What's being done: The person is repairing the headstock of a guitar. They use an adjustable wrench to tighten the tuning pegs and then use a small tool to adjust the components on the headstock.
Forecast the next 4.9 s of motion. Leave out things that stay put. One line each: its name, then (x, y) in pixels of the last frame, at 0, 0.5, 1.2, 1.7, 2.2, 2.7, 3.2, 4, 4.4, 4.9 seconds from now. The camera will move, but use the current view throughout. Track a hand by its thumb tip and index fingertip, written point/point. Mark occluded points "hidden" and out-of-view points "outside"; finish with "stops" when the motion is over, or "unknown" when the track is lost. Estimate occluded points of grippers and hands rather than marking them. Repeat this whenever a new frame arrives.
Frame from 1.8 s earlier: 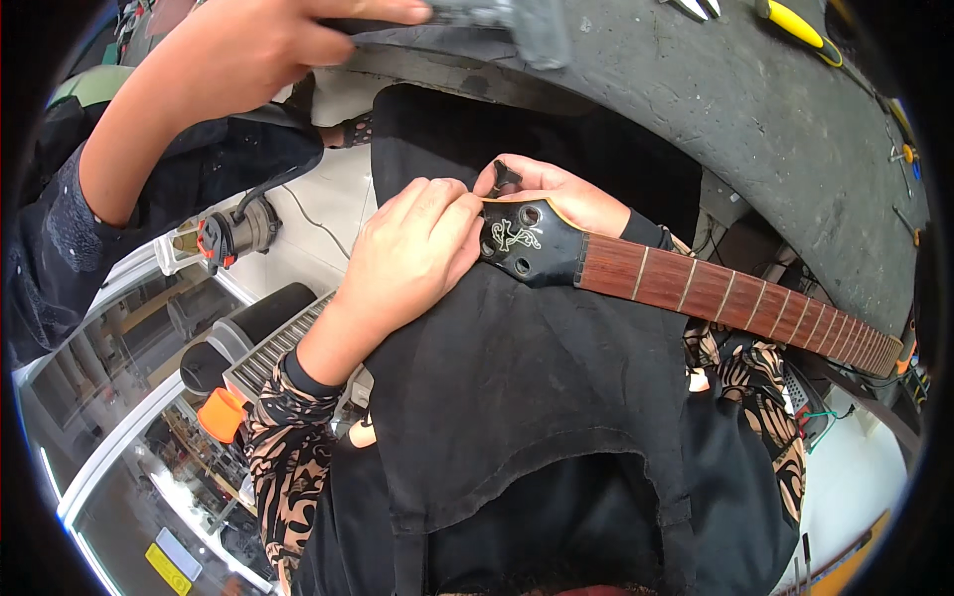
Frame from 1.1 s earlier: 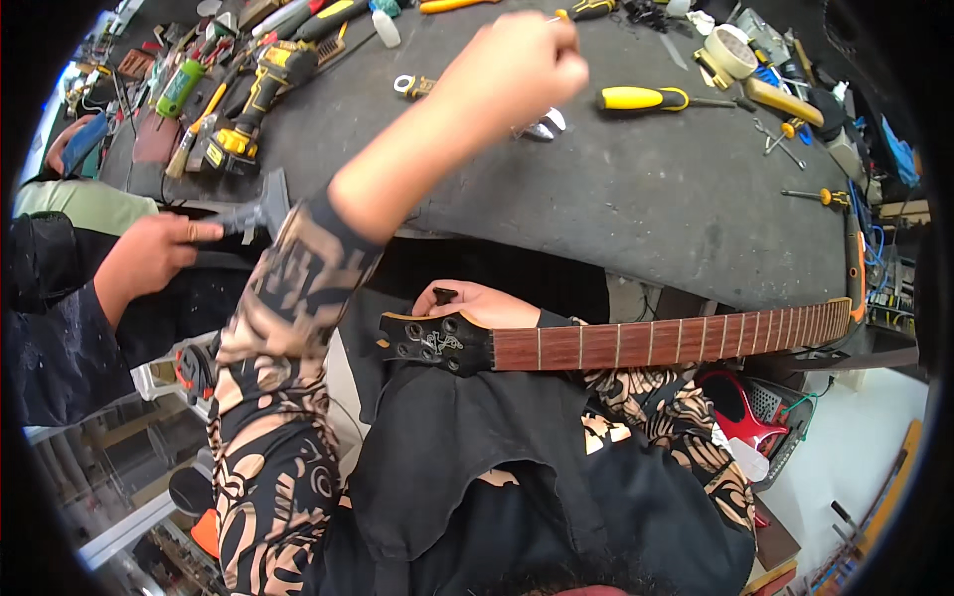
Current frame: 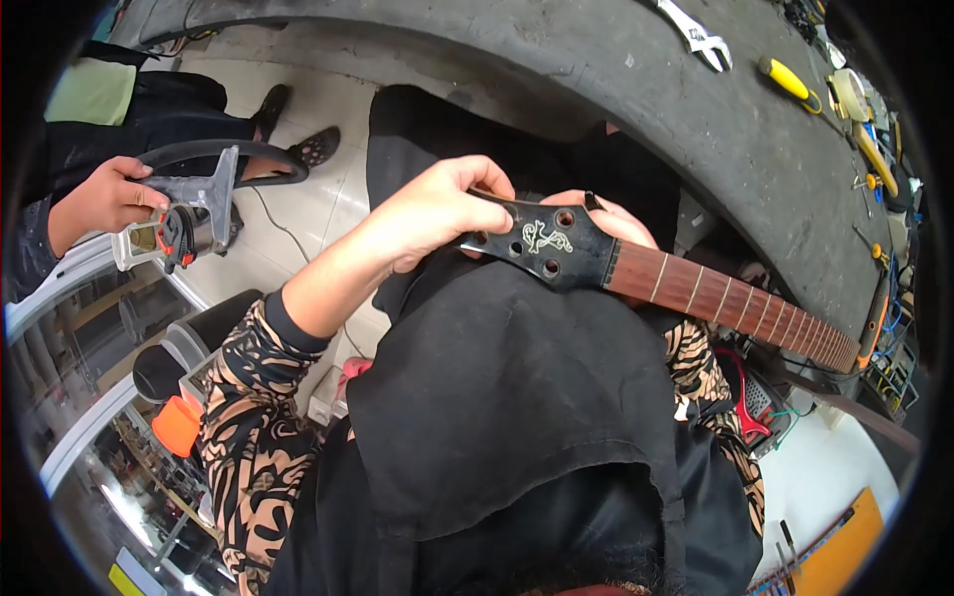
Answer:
guitar neck with black headstock: (689, 286) (686, 291) (687, 293) (692, 297) (695, 281) (709, 266) (753, 198) (741, 163) (745, 171) (739, 175)
black tuning peg: (592, 201) (590, 201) (591, 202) (596, 202) (600, 194) (720, 88) (795, 20) hidden hidden hidden
left hand: (509, 220)/(509, 205) (515, 224)/(511, 212) (511, 228)/(507, 214) (517, 200)/(506, 205) (506, 211)/(506, 178) (507, 178)/(512, 139) (526, 123)/(550, 34) (550, 75)/(545, 4) (596, 114)/(625, 52) (612, 79)/(583, 74)
right hand: (574, 213)/(542, 210) (573, 208)/(543, 211) (573, 213)/(541, 209) (577, 214)/(548, 209) (585, 205)/(560, 202) (633, 289)/(624, 268) (794, 37)/(805, 50) (750, 194)/(784, 133) (706, 153)/(718, 73) (709, 228)/(711, 205)

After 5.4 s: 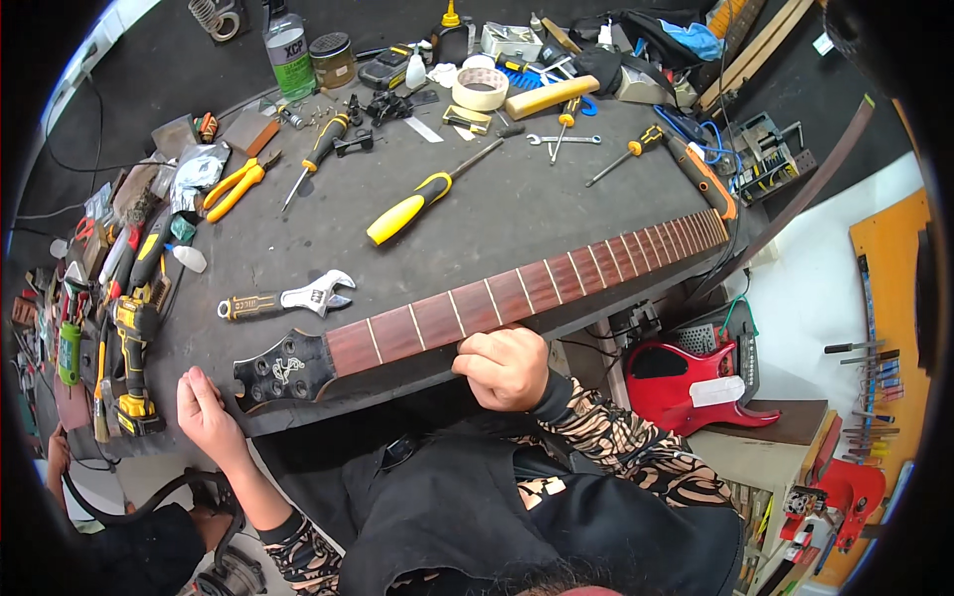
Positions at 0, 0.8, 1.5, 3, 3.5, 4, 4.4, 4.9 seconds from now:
tan wooden sanding block: (552, 95) (552, 95) (552, 95) (507, 123) (325, 178) (315, 204) (275, 221) (473, 90)
left hand: (191, 369)/(210, 393) (216, 360)/(221, 390) (228, 357)/(228, 385) (226, 357)/(227, 383) (278, 224)/(277, 193) (275, 215)/(278, 197) (234, 227)/(243, 207) (204, 257)/(207, 256)
right hand: (469, 367)/(462, 365) (470, 360)/(465, 362) (528, 346)/(512, 354) (506, 138)/(511, 122) (337, 211)/(340, 174) (307, 235)/(301, 200) (267, 246)/(253, 202) (481, 115)/(473, 83)

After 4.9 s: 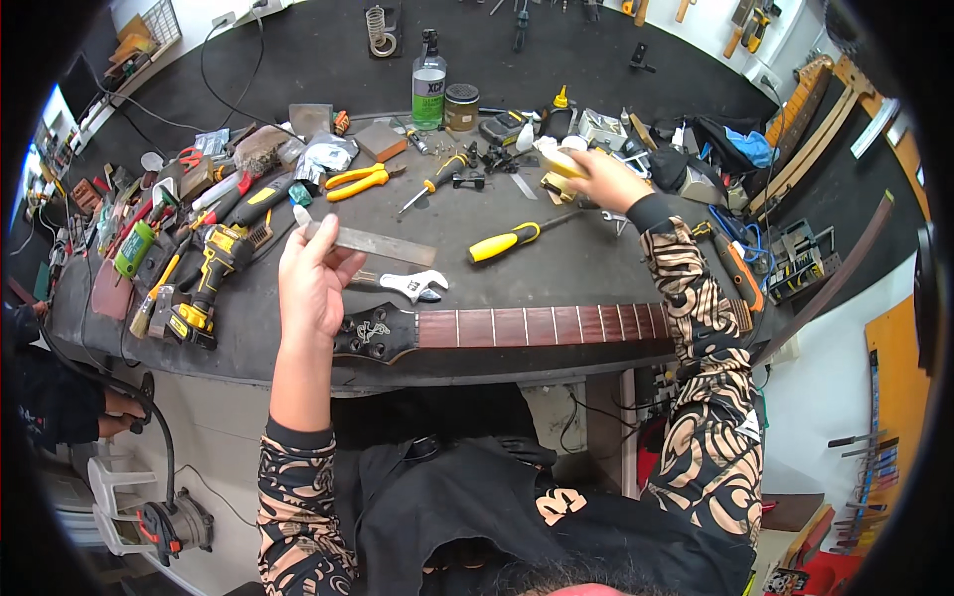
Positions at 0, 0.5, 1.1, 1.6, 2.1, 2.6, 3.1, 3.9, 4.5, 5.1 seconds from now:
tan wooden sanding block: (566, 164) (634, 169) stops
flat metal file: (376, 244) (407, 242) (469, 331) (434, 340) (421, 340) (443, 340) (469, 382) (579, 514) (583, 526) (581, 513)
adjustable wrench: (388, 282) (388, 282) (402, 281) (414, 288) (411, 264) (406, 255) stops
left hand: (336, 217)/(334, 219) (366, 228)/(362, 223) (400, 296)/(414, 261) (401, 302)/(406, 281) (401, 279)/(408, 258) (414, 339)/(446, 343) (448, 488)/(459, 496) (538, 566)/(541, 560) (544, 578)/(544, 570) (533, 589)/(538, 583)
right hand: (570, 186)/(568, 158) (577, 163)/(571, 135) (487, 357)/(474, 366) (441, 370)/(434, 379) (422, 370)/(421, 383) (443, 358)/(453, 370) outside outside outside outside

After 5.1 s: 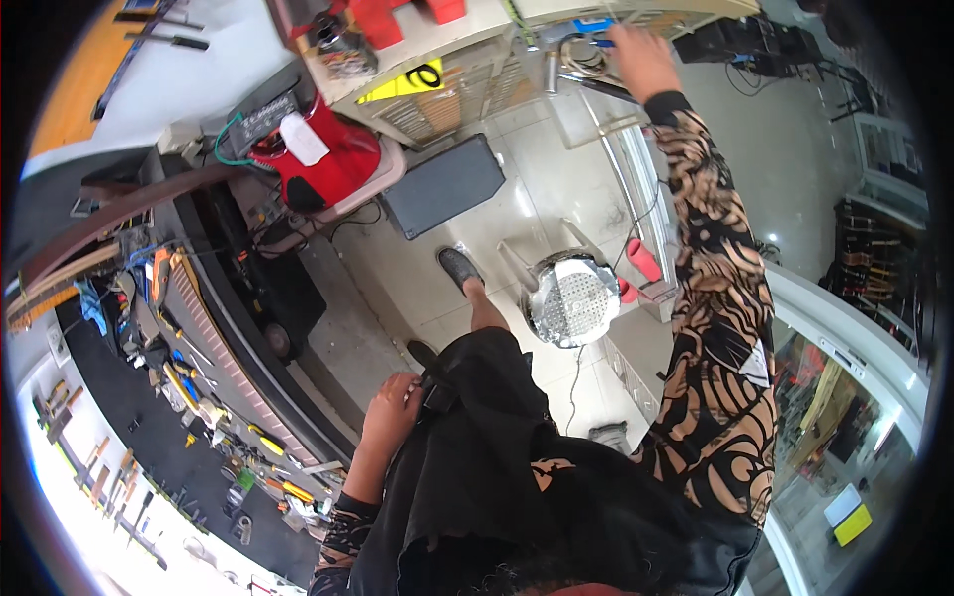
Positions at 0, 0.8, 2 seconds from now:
blue-handled socket wrench: (593, 30) (294, 474) (306, 464)
left hand: (418, 393)/(416, 383) (300, 474)/(299, 469) (300, 469)/(302, 460)
right hand: (614, 50)/(611, 33) (328, 461)/(329, 443) (338, 463)/(342, 454)

